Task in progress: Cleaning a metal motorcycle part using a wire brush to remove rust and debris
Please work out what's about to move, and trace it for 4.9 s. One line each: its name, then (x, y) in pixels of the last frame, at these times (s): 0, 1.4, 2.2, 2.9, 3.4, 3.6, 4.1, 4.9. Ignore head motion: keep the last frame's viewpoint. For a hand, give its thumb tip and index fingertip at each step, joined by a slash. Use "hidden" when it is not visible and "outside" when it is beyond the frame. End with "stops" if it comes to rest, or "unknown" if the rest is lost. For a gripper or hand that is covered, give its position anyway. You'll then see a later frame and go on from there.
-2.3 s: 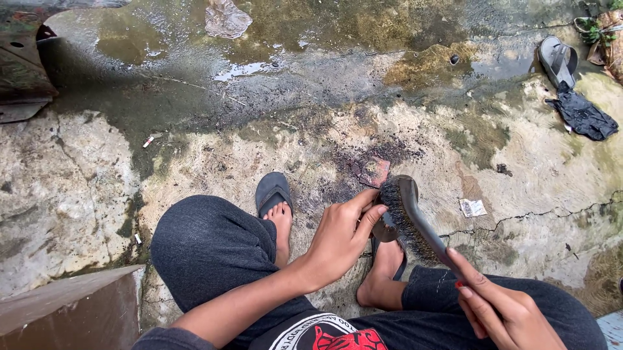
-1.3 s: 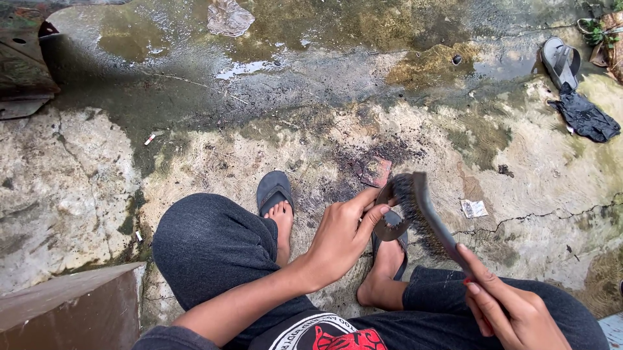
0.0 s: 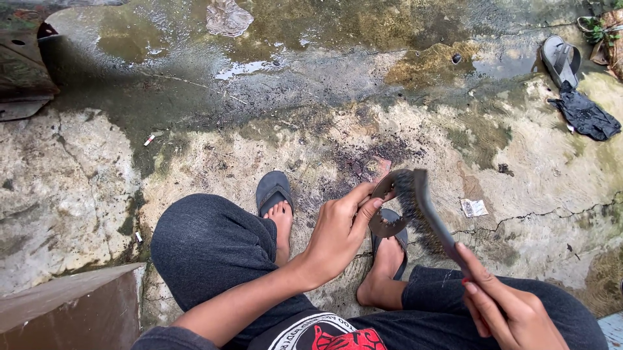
wire brush with red handle: (445, 236) (434, 238) (443, 235) (433, 242) (440, 234) (436, 240) (430, 243) (435, 239)
left hand: (378, 200)/(383, 186) (378, 203)/(382, 183) (380, 204)/(384, 189) (379, 205)/(383, 184) (381, 219)/(386, 187) stops

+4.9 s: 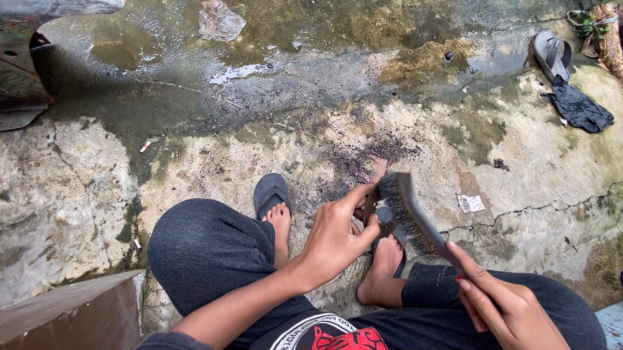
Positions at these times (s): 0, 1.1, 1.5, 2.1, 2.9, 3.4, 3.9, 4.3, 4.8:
wire brush with red handle: (432, 236) (447, 225) (430, 235) (432, 234) (426, 240) (436, 229) (436, 228) (437, 225) (424, 240)

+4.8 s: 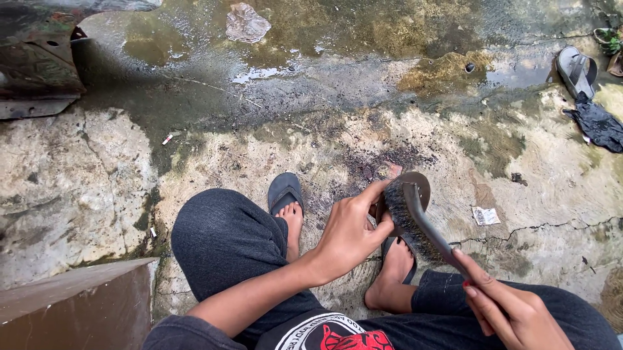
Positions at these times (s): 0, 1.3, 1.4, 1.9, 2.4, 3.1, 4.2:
wire brush with red handle: (438, 243) (428, 240) (429, 240) (431, 235) (433, 236) (444, 231) (438, 236)

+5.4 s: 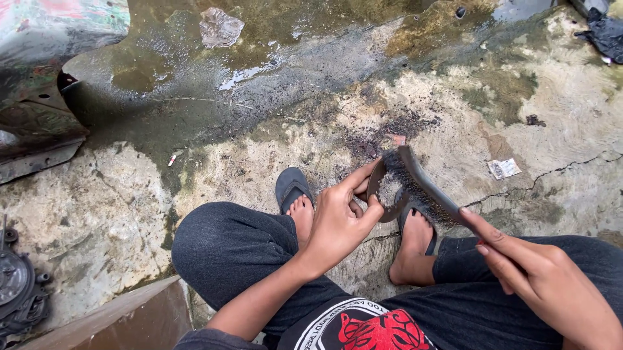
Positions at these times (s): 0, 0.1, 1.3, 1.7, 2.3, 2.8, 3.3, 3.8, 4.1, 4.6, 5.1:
wire brush with red handle: (443, 200) (433, 214) (436, 205) (450, 207) (511, 167) (512, 157) (427, 208) (433, 202) (429, 205) (426, 212) (431, 207)
rusty metal ring disc (clutch plate): (388, 187) (390, 187) (389, 183) (400, 173) (437, 223) (397, 167) (387, 168) stops
left hand: (373, 202)/(382, 162) (373, 201)/(383, 163) (368, 197)/(378, 155) (372, 189)/(372, 156) (419, 252)/(415, 205) (396, 193)/(398, 170) (369, 183)/(378, 165) (370, 183)/(380, 169) (366, 183)/(372, 166) (363, 181)/(370, 175) (365, 181)/(375, 166)
right hand: (484, 257)/(463, 211) (478, 265)/(454, 219) (477, 264)/(456, 219) (489, 259)/(477, 208) (489, 239)/(505, 220) (513, 222)/(530, 171) (472, 259)/(451, 212) (472, 256)/(454, 210) stops

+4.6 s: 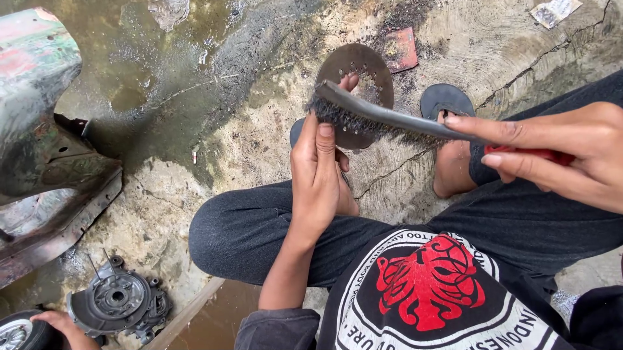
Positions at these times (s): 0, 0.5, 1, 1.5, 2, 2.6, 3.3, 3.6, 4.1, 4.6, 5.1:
wire brush with red handle: (423, 125) (429, 116) (433, 103) (436, 100) (459, 67) (452, 77) (417, 126) (416, 128) (428, 103) (431, 94) (421, 125)
left hand: (326, 123)/(340, 108) (326, 122)/(340, 96) (328, 124)/(333, 93) (330, 124)/(341, 97) (335, 124)/(348, 93) (349, 124)/(348, 101) (351, 125)/(337, 93) (350, 126)/(343, 96) (350, 127)/(345, 97) (350, 127)/(343, 95) (352, 126)/(351, 96)
right hand: (497, 163)/(452, 117) (499, 156)/(454, 114) (502, 150)/(462, 106) (502, 146)/(463, 100) (512, 120)/(484, 64) (502, 139)/(474, 83) (486, 160)/(448, 115) (486, 161)/(445, 119) (486, 147)/(455, 98) (489, 149)/(453, 105) (490, 157)/(447, 118)

